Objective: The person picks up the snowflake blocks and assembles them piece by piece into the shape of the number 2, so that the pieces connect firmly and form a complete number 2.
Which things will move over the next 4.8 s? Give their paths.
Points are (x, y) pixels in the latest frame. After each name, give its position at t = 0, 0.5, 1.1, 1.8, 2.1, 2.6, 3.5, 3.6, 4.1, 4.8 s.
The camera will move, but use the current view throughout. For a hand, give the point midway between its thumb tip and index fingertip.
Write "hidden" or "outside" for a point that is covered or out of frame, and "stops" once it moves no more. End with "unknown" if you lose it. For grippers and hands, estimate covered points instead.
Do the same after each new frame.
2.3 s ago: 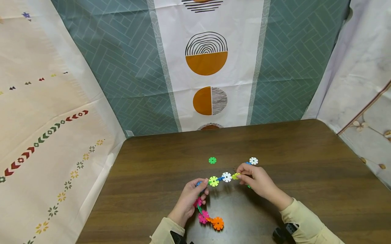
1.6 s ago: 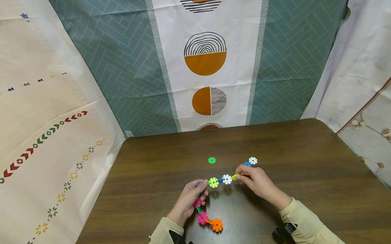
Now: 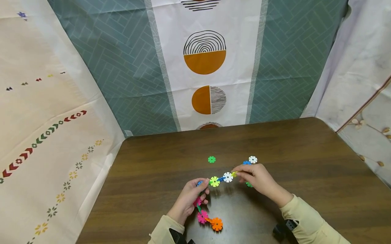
yellow snowflake block: (234, 174) (241, 169) (250, 158) (237, 175) (236, 178) (235, 179) (235, 177) (234, 177) (232, 180) (231, 185)
left hand: (208, 183) (206, 181) (207, 182) (208, 183) (209, 184) (208, 184) (209, 183) (209, 183) (214, 185) (227, 191)
right hand: (233, 175) (242, 170) (250, 161) (237, 179) (236, 180) (234, 181) (234, 180) (233, 180) (231, 184) (230, 188)

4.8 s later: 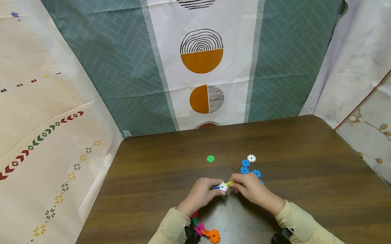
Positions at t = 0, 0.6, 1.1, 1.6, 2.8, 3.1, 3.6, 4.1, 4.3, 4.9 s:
multicolored chain of snowflake blocks: (214, 188) (213, 188) (213, 189) (214, 190) (221, 184) (210, 183) (217, 190) (216, 193) stops
yellow snowflake block: (229, 184) (230, 183) (230, 183) (229, 187) (230, 183) (230, 184) (229, 189) (229, 193) stops
left hand: (225, 190) (224, 191) (224, 192) (224, 194) (219, 185) (223, 195) (223, 192) (222, 196) stops
right hand: (229, 187) (229, 186) (228, 188) (228, 190) (229, 186) (229, 188) (228, 194) (228, 199) stops

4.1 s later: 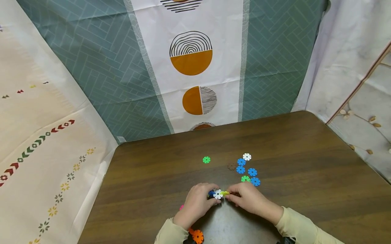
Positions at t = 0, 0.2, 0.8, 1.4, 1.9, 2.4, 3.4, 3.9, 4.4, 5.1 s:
multicolored chain of snowflake blocks: (213, 194) (212, 194) (213, 195) (212, 193) (211, 192) (211, 192) (211, 189) (211, 187) (201, 179) (200, 175)
yellow snowflake block: (225, 193) (224, 194) (225, 195) (224, 192) (223, 189) (224, 190) (223, 188) (222, 187) (220, 185) (216, 189)
green snowflake block: (246, 179) (246, 179) (246, 179) (244, 180) (237, 184) (231, 189) (229, 190) (228, 189) (226, 188) (221, 193)
left hand: (219, 196) (219, 197) (219, 199) (218, 196) (217, 194) (218, 195) (219, 192) (216, 185) (221, 195) (216, 188)
right hand: (224, 199) (223, 200) (225, 200) (242, 182) (234, 183) (228, 188) (225, 187) (226, 186) (225, 186) (223, 194)

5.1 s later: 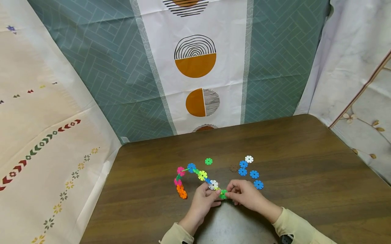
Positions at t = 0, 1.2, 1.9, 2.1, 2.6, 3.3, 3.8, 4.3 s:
multicolored chain of snowflake blocks: (202, 176) (199, 171) (201, 173) (202, 174) (202, 174) (201, 174) (191, 174) (185, 176)
yellow snowflake block: (218, 190) (212, 184) (215, 186) (216, 186) (215, 185) (214, 185) (205, 183) (200, 185)
green snowflake block: (223, 194) (217, 189) (220, 188) (220, 189) (218, 187) (217, 188) (210, 186) (205, 188)
blue snowflake block: (258, 184) (251, 182) (227, 182) (223, 184) (221, 186) (219, 186) (211, 181) (205, 182)
left hand: (218, 189) (212, 186) (215, 187) (216, 187) (215, 187) (214, 188) (206, 186) (200, 187)
right hand: (225, 195) (251, 184) (225, 182) (222, 183) (218, 184) (217, 186) (216, 172) (206, 162)

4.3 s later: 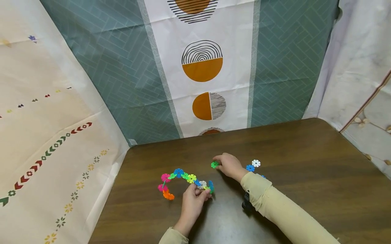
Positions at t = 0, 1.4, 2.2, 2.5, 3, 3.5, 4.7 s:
multicolored chain of snowflake blocks: (191, 178) (202, 175) (208, 177) (208, 176) (205, 177) (203, 176) (209, 178)
yellow snowflake block: (206, 188) (215, 186) (220, 189) (220, 189) (218, 189) (217, 189) (221, 190)
green snowflake block: (211, 191) (220, 190) (224, 193) stops
blue snowflake block: (211, 185) (221, 185) (226, 189) stops
green snowflake block: (214, 165) (228, 179) (225, 184) (225, 185) (224, 182) (223, 181) (227, 183)
blue snowflake block: (263, 176) (263, 176) (263, 176) (263, 176) (261, 177) (260, 178) (231, 178)
left hand: (206, 190) (215, 189) (220, 191) (220, 191) (218, 191) (216, 191) (221, 192)
right hand: (212, 165) (229, 180) (226, 184) (224, 184) (248, 176) (259, 180) (230, 177)

